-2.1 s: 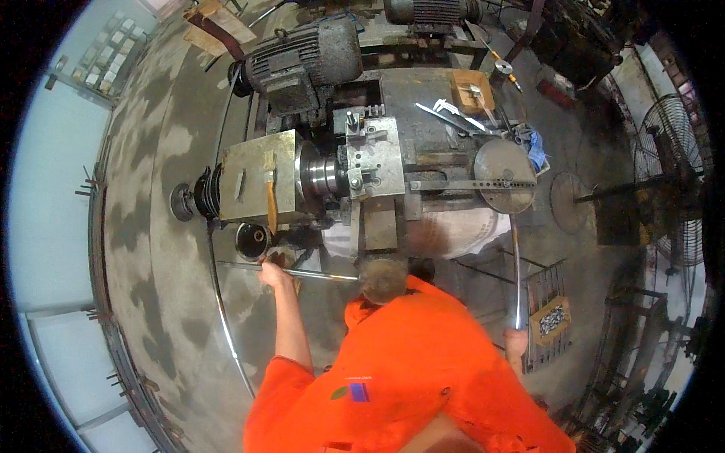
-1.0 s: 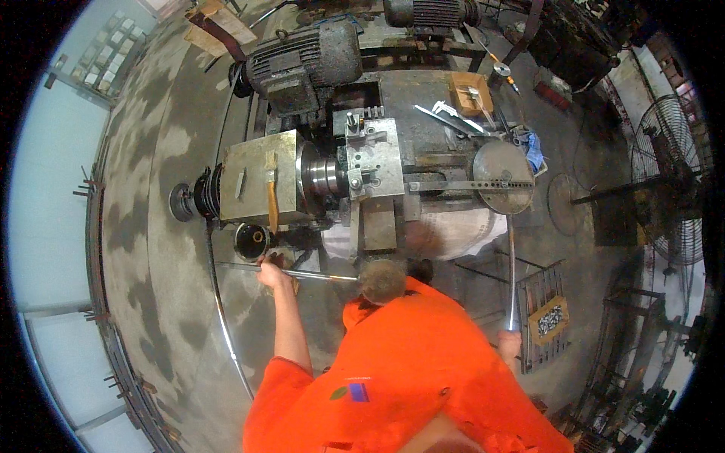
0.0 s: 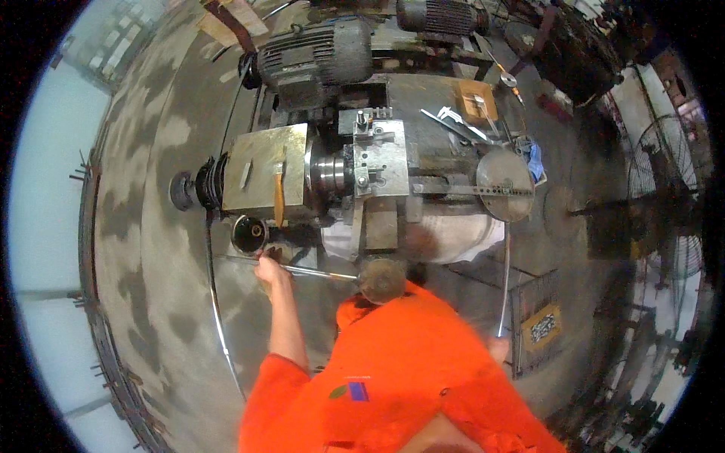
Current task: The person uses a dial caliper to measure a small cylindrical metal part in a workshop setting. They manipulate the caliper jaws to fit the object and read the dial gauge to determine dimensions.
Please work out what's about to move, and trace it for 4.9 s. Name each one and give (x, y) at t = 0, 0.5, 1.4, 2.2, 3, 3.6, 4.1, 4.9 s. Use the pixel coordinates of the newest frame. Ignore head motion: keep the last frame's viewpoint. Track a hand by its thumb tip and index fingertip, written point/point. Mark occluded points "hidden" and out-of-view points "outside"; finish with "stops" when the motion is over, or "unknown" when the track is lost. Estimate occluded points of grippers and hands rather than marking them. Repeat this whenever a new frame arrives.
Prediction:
steel lever on large round disc: (505, 289) (511, 285) (510, 279) (554, 251) (517, 275) (506, 278) (506, 279) (563, 242)
chrome lever on small round hub: (292, 268) (278, 270) (275, 271) (295, 266) (284, 268) (283, 270) (284, 269) (296, 270)
right hand: (488, 342)/(488, 344) (493, 340)/(494, 344) (507, 330)/(511, 335) (566, 278)/(571, 278) (533, 320)/(531, 325) (517, 322)/(516, 325) (513, 322)/(515, 323) (567, 255)/(575, 252)

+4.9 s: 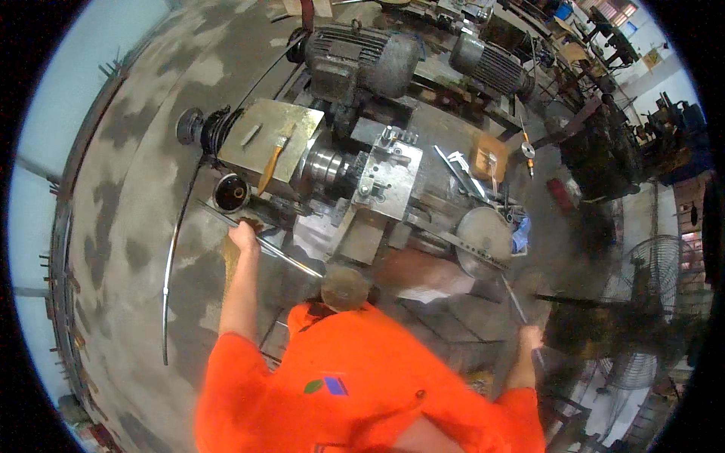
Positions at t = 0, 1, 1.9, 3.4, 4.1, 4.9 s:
steel lever on large round disc: (522, 317) (544, 306) stops
left hand: (245, 220)/(246, 215) (270, 243)/(267, 238) (268, 246)/(262, 244) (155, 282)/(150, 275) (162, 294)/(162, 291) (169, 306)/(173, 308)
right hand: (522, 331)/(531, 331) (406, 379)/(405, 380) (496, 352)/(507, 346) (521, 254)/(529, 227) (398, 200)/(390, 181) (356, 187)/(352, 178)

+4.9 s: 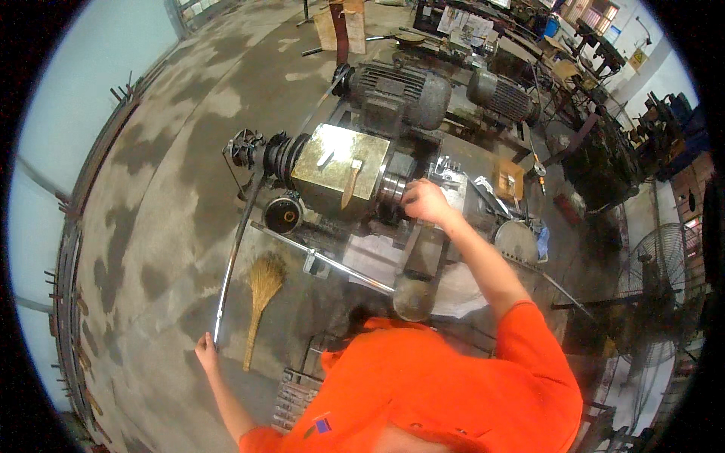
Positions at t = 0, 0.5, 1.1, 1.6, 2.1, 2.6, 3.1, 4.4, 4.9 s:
small cylindrical metal part: hidden hidden hidden hidden (404, 250) (427, 280) (418, 290) (402, 283) (402, 279)
long steel lever bar: (231, 260) (231, 260) (225, 279) (254, 300) stops
left hand: (205, 333)/(209, 336) (202, 330)/(205, 334) (203, 328)/(210, 336) (244, 345)/(249, 352) (341, 279)/(343, 283) (423, 279)/(424, 278) (413, 297)/(422, 284) (398, 292)/(411, 281) (396, 285)/(408, 271)
right hand: (410, 209)/(405, 202) (410, 209)/(407, 203) (408, 207)/(405, 202) (403, 207)/(403, 200) (419, 268)/(416, 258) (442, 295)/(440, 289) (441, 311)/(427, 300) (425, 299)/(407, 293) (423, 302)/(405, 291)

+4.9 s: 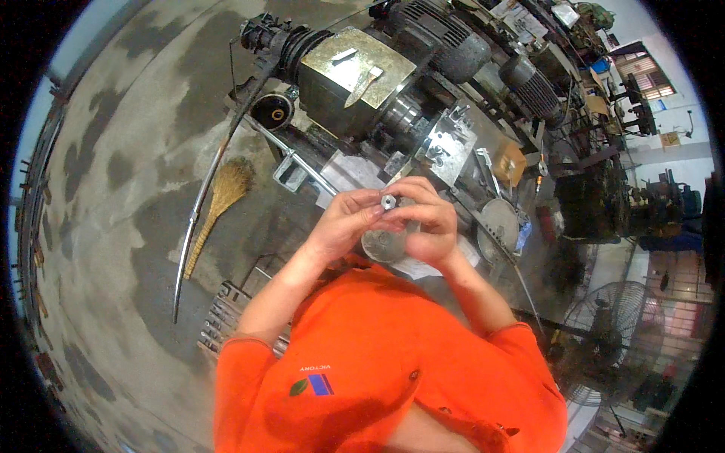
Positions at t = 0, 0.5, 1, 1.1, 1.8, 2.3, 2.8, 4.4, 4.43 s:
small cylindrical metal part: (389, 203) (390, 198) (393, 199) (393, 199) (394, 198) (397, 200) (398, 197) (402, 193) (402, 193)
right hand: (404, 236)/(389, 216) (407, 232)/(390, 212) (409, 229)/(393, 212) (409, 229)/(393, 212) (405, 223)/(391, 214) (409, 227)/(395, 214) (404, 222)/(394, 212) (410, 221)/(398, 207) (410, 221)/(399, 207)

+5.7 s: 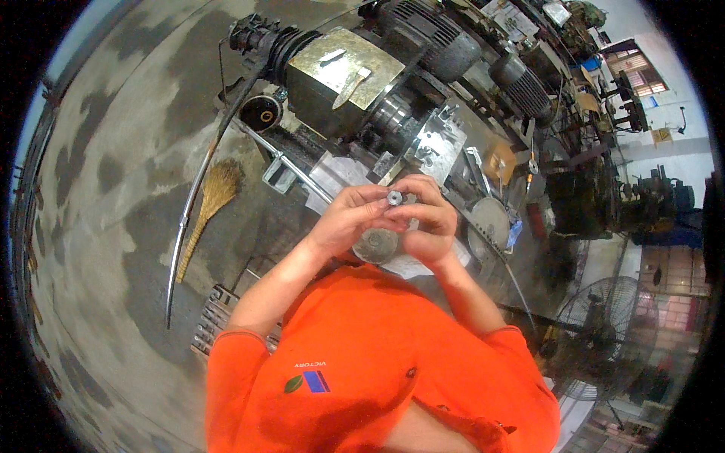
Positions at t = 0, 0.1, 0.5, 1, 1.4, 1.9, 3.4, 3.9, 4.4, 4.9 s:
small cylindrical metal part: (394, 198) (399, 199) (408, 206) (438, 240) (450, 220) (452, 199) (449, 200) (455, 203) (449, 202) (453, 207)
dial caliper: (501, 164) (501, 164) (501, 164) (501, 164) (501, 164) (486, 157) (488, 230) (491, 232) (488, 237) (487, 239)
left hand: (383, 201)/(400, 195) (386, 202)/(401, 197) (390, 203)/(394, 201) (432, 229)/(435, 240) (450, 215)/(449, 213) (454, 194)/(450, 194) (446, 194)/(451, 194) (455, 197)/(458, 196) (448, 194)/(451, 194) (451, 200)/(453, 198)
right hand: (404, 231)/(392, 213) (405, 232)/(395, 213) (415, 240)/(415, 222) (430, 267)/(438, 248) (509, 220)/(511, 205) (481, 156)/(482, 161) (502, 265)/(485, 245) (504, 268)/(488, 247) (511, 270)/(509, 258) (511, 269)/(502, 257)

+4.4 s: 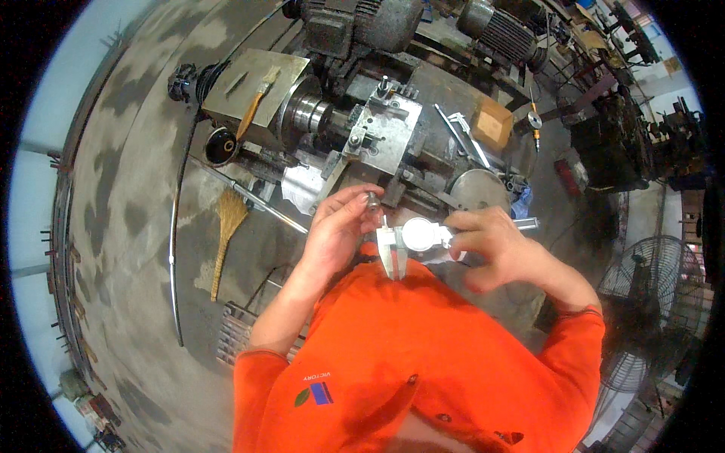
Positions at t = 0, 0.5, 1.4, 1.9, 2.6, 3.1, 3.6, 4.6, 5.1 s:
small cylindrical metal part: (372, 200) (377, 205) (380, 208) (384, 210) stops
left hand: (362, 193)/(378, 188) (368, 199)/(381, 193) (371, 204)/(385, 195) (376, 210)/(389, 201) (381, 209)/(394, 197) stops
right hand: (472, 273)/(466, 258) (473, 272)/(456, 257) (466, 288)/(425, 258) (462, 281)/(434, 259) (467, 273)/(438, 257) (464, 271)/(435, 252) (462, 265)/(437, 249) stops

